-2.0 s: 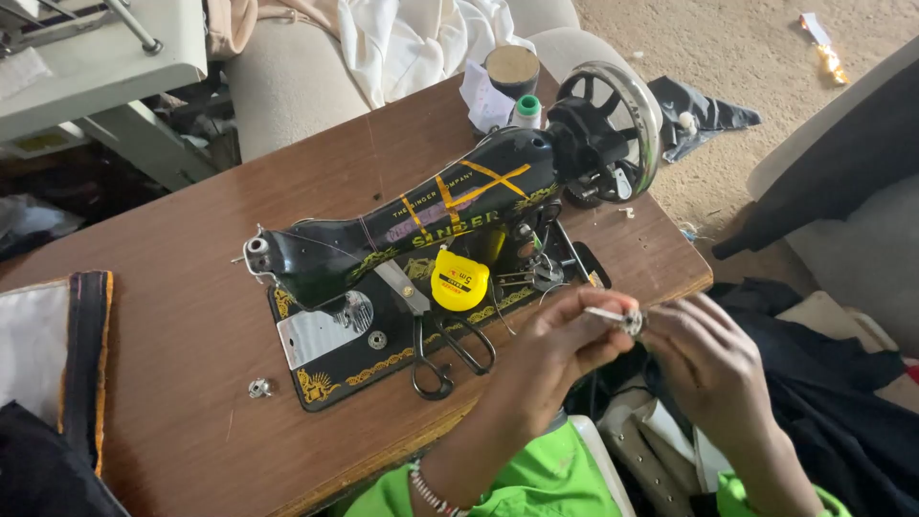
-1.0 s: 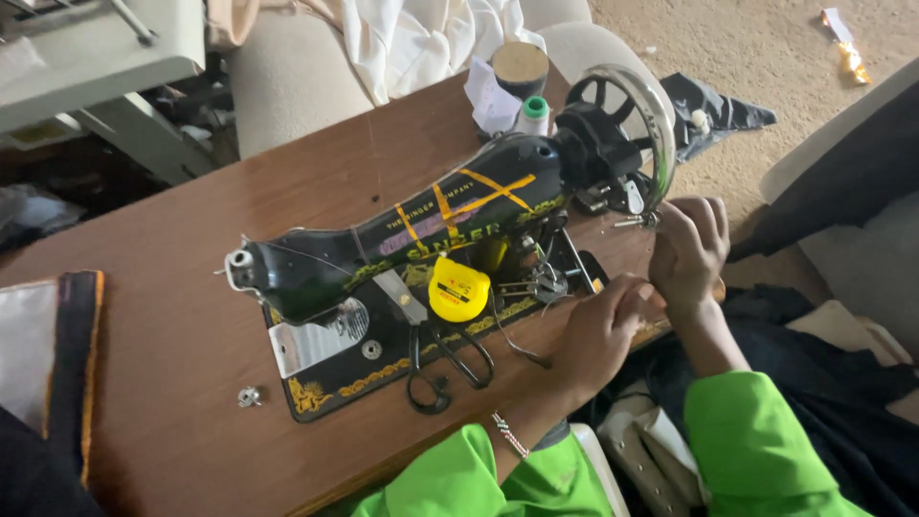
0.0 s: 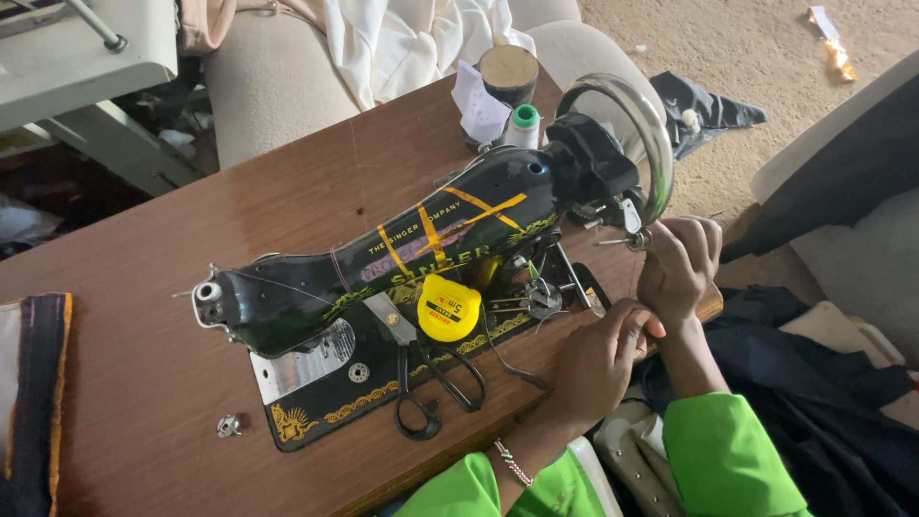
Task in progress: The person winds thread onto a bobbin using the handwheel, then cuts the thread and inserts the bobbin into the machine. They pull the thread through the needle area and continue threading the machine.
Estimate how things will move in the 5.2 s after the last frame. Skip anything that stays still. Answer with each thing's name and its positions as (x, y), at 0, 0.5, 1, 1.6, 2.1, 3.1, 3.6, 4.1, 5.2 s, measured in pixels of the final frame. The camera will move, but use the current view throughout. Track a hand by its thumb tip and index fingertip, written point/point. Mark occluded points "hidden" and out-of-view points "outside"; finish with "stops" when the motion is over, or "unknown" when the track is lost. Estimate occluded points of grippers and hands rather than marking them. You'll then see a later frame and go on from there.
right hand: (659, 236)/(641, 229) (659, 242)/(640, 234) (658, 245)/(641, 237) (659, 251)/(641, 235) (640, 292)/(643, 234) (658, 244)/(640, 234) (661, 240)/(639, 238) stops

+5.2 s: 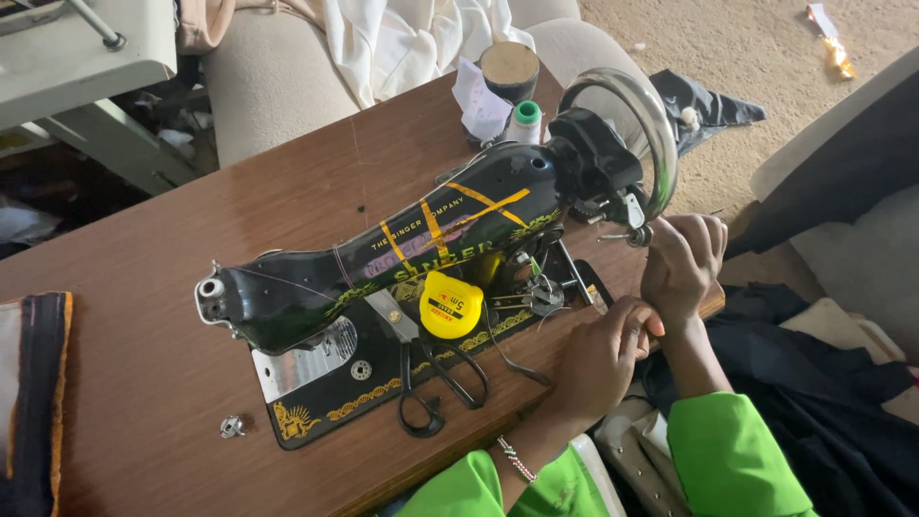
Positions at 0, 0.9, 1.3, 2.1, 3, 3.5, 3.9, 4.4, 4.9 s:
right hand: (662, 230)/(642, 229) (665, 223)/(651, 230) (666, 221)/(651, 230) (654, 240)/(642, 228) (651, 261)/(645, 230) (662, 235)/(644, 230) stops

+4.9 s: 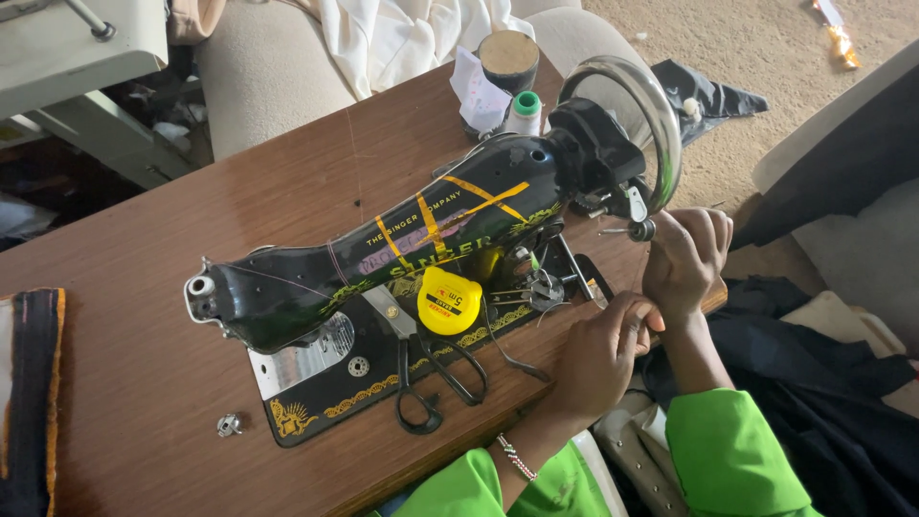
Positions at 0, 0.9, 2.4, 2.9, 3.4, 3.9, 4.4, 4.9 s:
metal bobbin with dark thread: (642, 230) (641, 229) (639, 230) (638, 239) (517, 396) (370, 417) (386, 425) (403, 438)
thin metal rod: (617, 231) (617, 231) (615, 231) (613, 240) (554, 271) (497, 301) (492, 322) (496, 342)
left hand: (640, 309)/(661, 321) (638, 307)/(659, 322) (645, 311)/(662, 322) (642, 351)/(635, 341) (530, 447)/(509, 393) (375, 432)/(368, 408) (392, 444)/(376, 397) (387, 457)/(373, 427)
right hand: (666, 228)/(645, 224) (666, 227)/(644, 225) (661, 231)/(644, 225) (660, 239)/(641, 244) (551, 382)/(525, 355) (530, 334)/(519, 306) (498, 341)/(502, 325) (429, 437)/(432, 403)

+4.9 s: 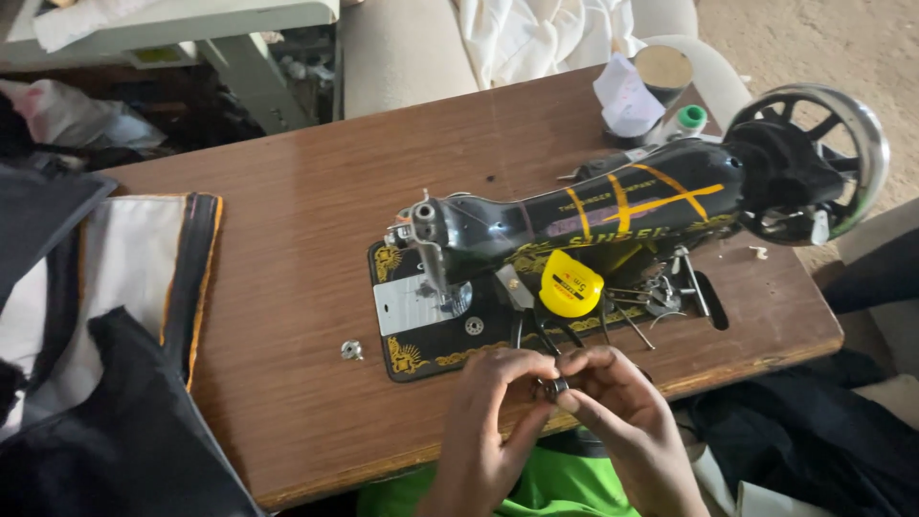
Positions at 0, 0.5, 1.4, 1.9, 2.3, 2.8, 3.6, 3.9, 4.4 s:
metal bobbin with dark thread: (554, 389) (571, 383) (533, 395) (518, 396) (518, 396) hidden hidden hidden hidden
silver bobbin case: (352, 350) (352, 350) (514, 395) (512, 396) (513, 396) (481, 392) (491, 405) stops
left hand: (559, 398)/(552, 369) (465, 343)/(453, 318) (509, 410)/(508, 383) (508, 409)/(503, 385) (514, 412)/(500, 391) (491, 405)/(479, 383) (492, 408)/(484, 390) (515, 418)/(497, 399) (505, 422)/(491, 399)
right hand: (564, 397)/(567, 369) (581, 398)/(579, 380) (532, 420)/(541, 392) (526, 415)/(522, 381) (533, 407)/(525, 386) (513, 426)/(490, 393) (524, 444)/(490, 444) (588, 435)/(547, 441) (537, 439)/(506, 445)

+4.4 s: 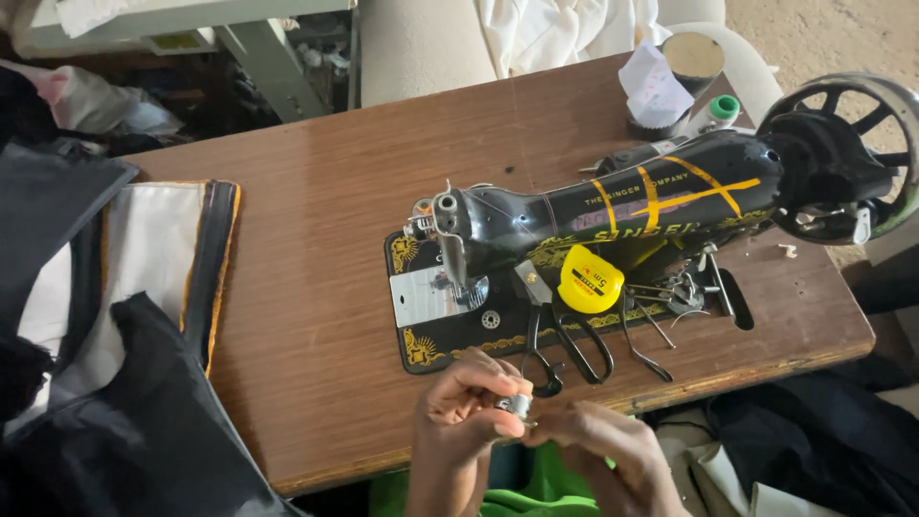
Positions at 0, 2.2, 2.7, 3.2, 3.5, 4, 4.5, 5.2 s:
silver bobbin case: (515, 406) (378, 353) (359, 361) (305, 343) (296, 329) (310, 336) (304, 340) (295, 346)
black-handled scissors: (544, 304) hidden hidden (591, 460) (600, 353) (546, 312) stops
left hand: (527, 420)/(512, 396) (392, 355)/(387, 340) (370, 362)/(365, 346) (316, 345)/(307, 331) (305, 333)/(300, 320) (303, 340)/(315, 324) (321, 353)/(328, 338) (498, 341)/(496, 312)

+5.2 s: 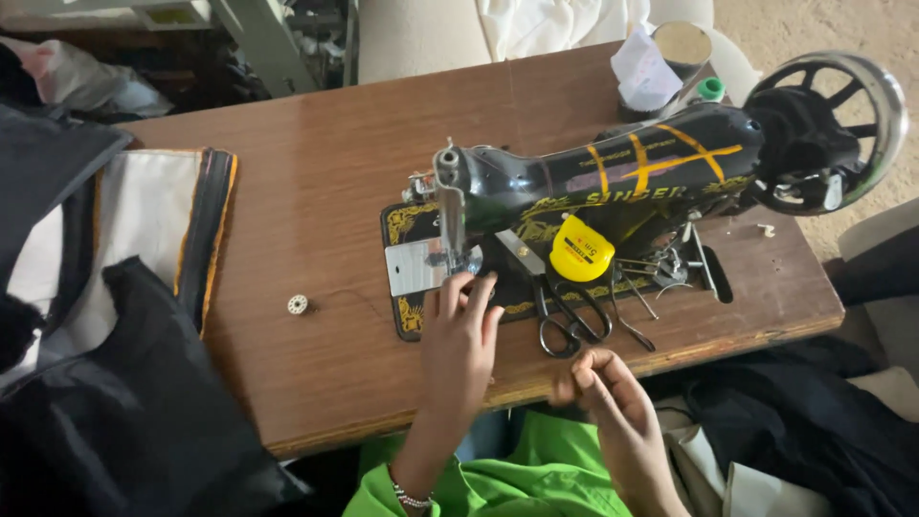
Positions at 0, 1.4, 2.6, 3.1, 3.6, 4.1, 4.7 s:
metal bobbin with greenish thread: hidden (552, 383) (539, 362) (552, 379) (556, 388) stops
left hand: (495, 308)/(494, 279) (546, 381)/(546, 376) (533, 361)/(534, 355) (550, 379)/(566, 361) (557, 383)/(565, 371) (551, 382)/(556, 384) (550, 380)/(557, 382)
right hand: (584, 372)/(576, 382) (570, 395)/(569, 393) (599, 395)/(594, 391) (601, 391)/(594, 389) (597, 383)/(590, 384) (583, 385)/(579, 388) (583, 382)/(578, 385)

